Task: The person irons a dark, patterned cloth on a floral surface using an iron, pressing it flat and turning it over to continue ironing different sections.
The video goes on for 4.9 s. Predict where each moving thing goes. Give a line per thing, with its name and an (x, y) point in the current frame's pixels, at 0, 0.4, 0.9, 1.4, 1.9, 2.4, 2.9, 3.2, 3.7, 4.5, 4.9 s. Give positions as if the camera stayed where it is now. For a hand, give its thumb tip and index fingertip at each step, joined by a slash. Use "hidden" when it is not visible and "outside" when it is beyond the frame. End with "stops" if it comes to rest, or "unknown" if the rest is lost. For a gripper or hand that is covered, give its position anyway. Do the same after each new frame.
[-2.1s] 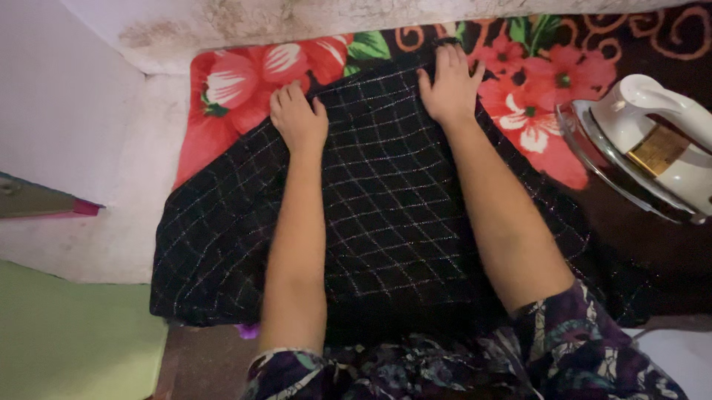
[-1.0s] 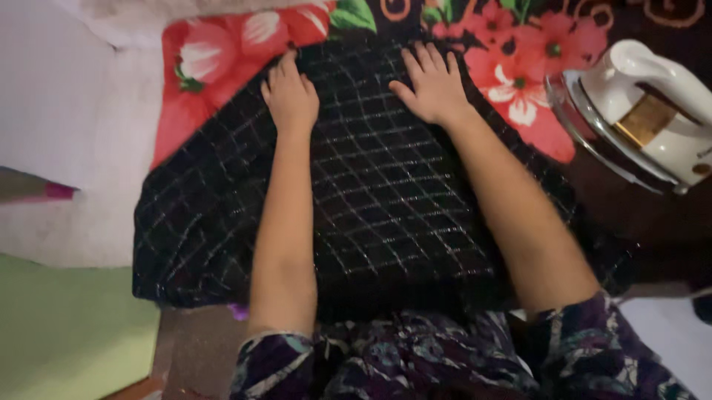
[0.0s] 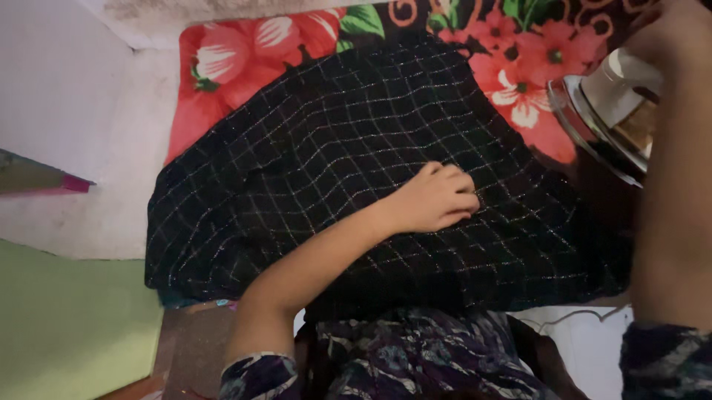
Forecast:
white electric iron: (625, 120) (631, 122) (593, 117) (454, 114) (462, 113) (415, 72) (426, 138) (390, 86) (418, 162) (416, 153) (391, 99)
left hand: (468, 224)/(475, 210) (453, 213)/(457, 199) (372, 121)/(364, 93) (348, 109)/(339, 83) (350, 81)/(331, 59) (336, 83)/(317, 62) (309, 102)/(298, 79) (307, 101)/(298, 78) (280, 104)/(279, 72) (278, 104)/(277, 75) (289, 103)/(282, 76)
right hand: (627, 54)/(646, 22) (620, 83)/(649, 97) (603, 64)/(621, 37) (427, 92)/(468, 80) (431, 81)/(472, 72) (391, 44)/(425, 30) (401, 118)/(441, 107) (362, 61)/(400, 49) (398, 161)/(423, 137) (387, 149)/(419, 126) (362, 72)/(406, 58)

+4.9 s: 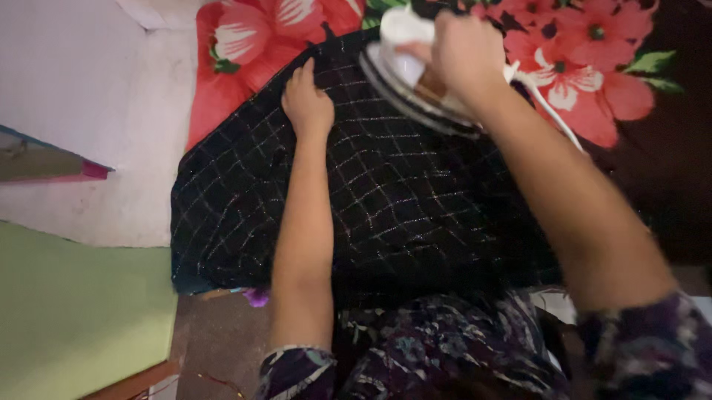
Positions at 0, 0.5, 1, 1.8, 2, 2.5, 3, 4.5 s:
black checked cloth: (380, 169) (380, 169) (380, 169) (392, 186) (385, 182) (391, 190) (394, 207) (393, 190)
white electric iron: (432, 82) (532, 81) (616, 65) (614, 59) stops
left hand: (315, 89)/(308, 60) (324, 84)/(312, 62) (361, 83)/(357, 81) (376, 132)/(363, 113) (365, 95)/(343, 70) (332, 92)/(326, 88) (339, 92)/(337, 88) (321, 74)/(319, 61)
right hand: (397, 53)/(444, 39) (512, 45)/(562, 22) (520, 41)/(590, 2) (459, 129)/(479, 98) (425, 66)/(441, 33) (487, 93)/(498, 50) (525, 138)/(524, 114) (481, 54)/(471, 41)

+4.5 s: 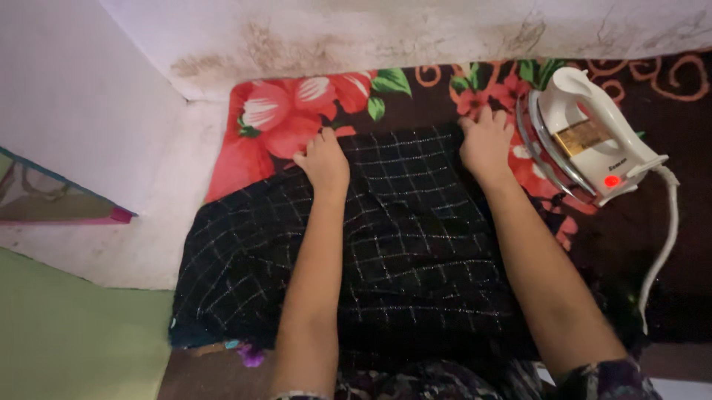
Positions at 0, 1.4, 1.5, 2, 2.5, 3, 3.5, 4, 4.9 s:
black checked cloth: (389, 250) (375, 254) stops
white electric iron: (585, 138) (482, 166) (478, 163) (497, 175) (478, 183) (436, 156) (415, 155) (416, 173) (571, 145)
left hand: (329, 144)/(328, 133) (356, 157)/(358, 141) (359, 155)/(356, 140) (360, 156)/(355, 139) (357, 153)/(356, 137) (335, 155)/(335, 138) (324, 151)/(319, 141) (309, 157)/(303, 155) (304, 154)/(299, 152)
right hand: (470, 133)/(461, 123) (459, 147)/(494, 134) (451, 142)/(483, 129) (477, 144)/(520, 144) (453, 174)/(491, 159) (406, 131)/(443, 121) (382, 137)/(420, 123) (386, 163)/(423, 146) (558, 121)/(593, 114)

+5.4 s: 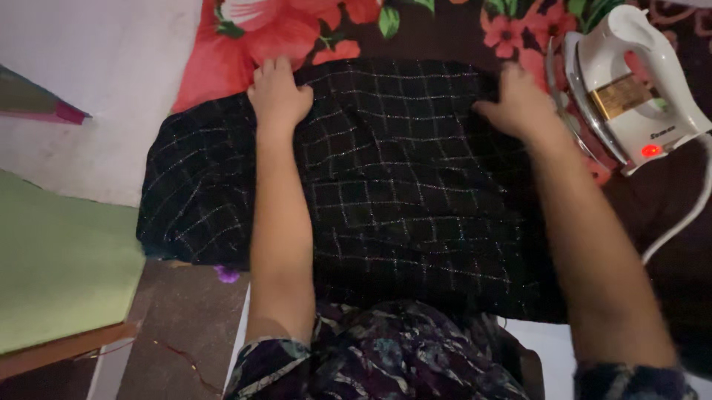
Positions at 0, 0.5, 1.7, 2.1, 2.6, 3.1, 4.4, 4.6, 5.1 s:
black checked cloth: (365, 191) (370, 160) (367, 166) stops
white electric iron: (623, 98) (623, 98) (619, 96) (584, 80) (513, 113) (486, 83) (449, 159) (426, 113) (427, 167)
left hand: (302, 86)/(288, 66) (296, 16)/(288, 2) (366, 93)/(341, 62) (366, 93)/(341, 62) (365, 90)/(343, 61) (362, 88)/(342, 59) (321, 87)/(316, 63) (318, 91)/(312, 65) (301, 75)/(302, 60)
right hand: (479, 106)/(508, 73) (503, 20)/(519, 6) (632, 74)/(654, 57) (614, 59)/(643, 24) (493, 90)/(520, 58) (467, 45)/(506, 28) (423, 149)/(456, 126) (395, 84)/(435, 68) (401, 168)/(421, 135)

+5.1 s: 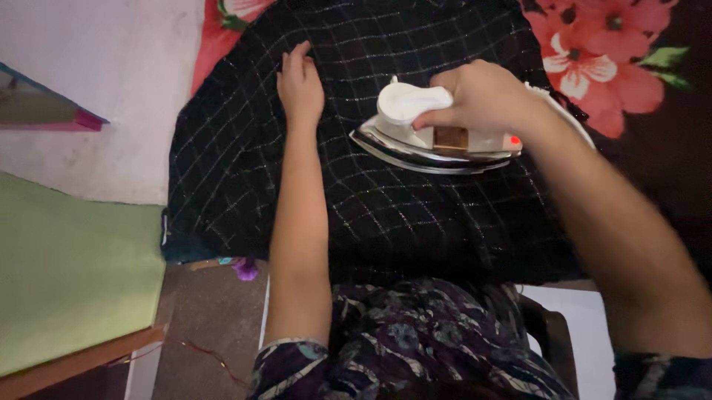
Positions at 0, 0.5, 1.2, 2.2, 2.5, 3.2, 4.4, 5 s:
black checked cloth: (376, 150) (376, 150) (376, 150) (376, 150) (376, 150) (376, 150) (372, 126) (375, 143)
white electric iron: (443, 133) (392, 88) (372, 45) (435, 44) (536, 55) (607, 38) (615, 29) (615, 29)
left hand: (307, 58)/(306, 42) (286, 70)/(280, 48) (291, 84)/(282, 57) (303, 71)/(283, 50) (303, 71)/(284, 51) (303, 71)/(283, 51) outside (301, 43)/(280, 11)
right hand: (418, 136)/(434, 102) (356, 59)/(391, 40) (342, 17)/outside (411, 4)/(439, 0) (537, 13)/(563, 14) outside outside (390, 59)/(400, 21)

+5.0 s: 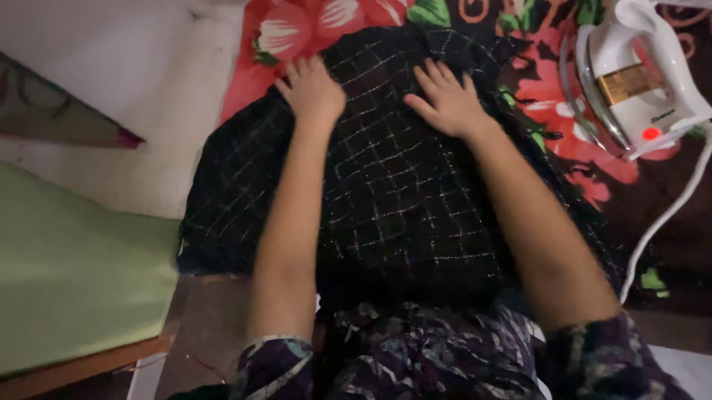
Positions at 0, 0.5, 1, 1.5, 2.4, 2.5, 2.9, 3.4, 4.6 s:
white electric iron: (627, 84) (627, 84) (627, 84) (627, 84) (624, 57) (591, 61) (473, 130) (452, 114) (429, 126)
left hand: (327, 81)/(311, 53) (348, 103)/(334, 99) (327, 95)/(324, 93) (329, 95)/(322, 93) (330, 100)/(323, 96) (330, 100)/(323, 97) (332, 100)/(326, 96) (329, 96)/(325, 94) (315, 117)/(312, 110)
right hand: (409, 100)/(421, 66) (444, 105)/(449, 86) (430, 107)/(456, 69) (435, 101)/(455, 73) (640, 45)/(668, 32) (614, 43)/(647, 25) (450, 102)/(490, 92) (426, 85)/(467, 72) (400, 119)/(441, 93)

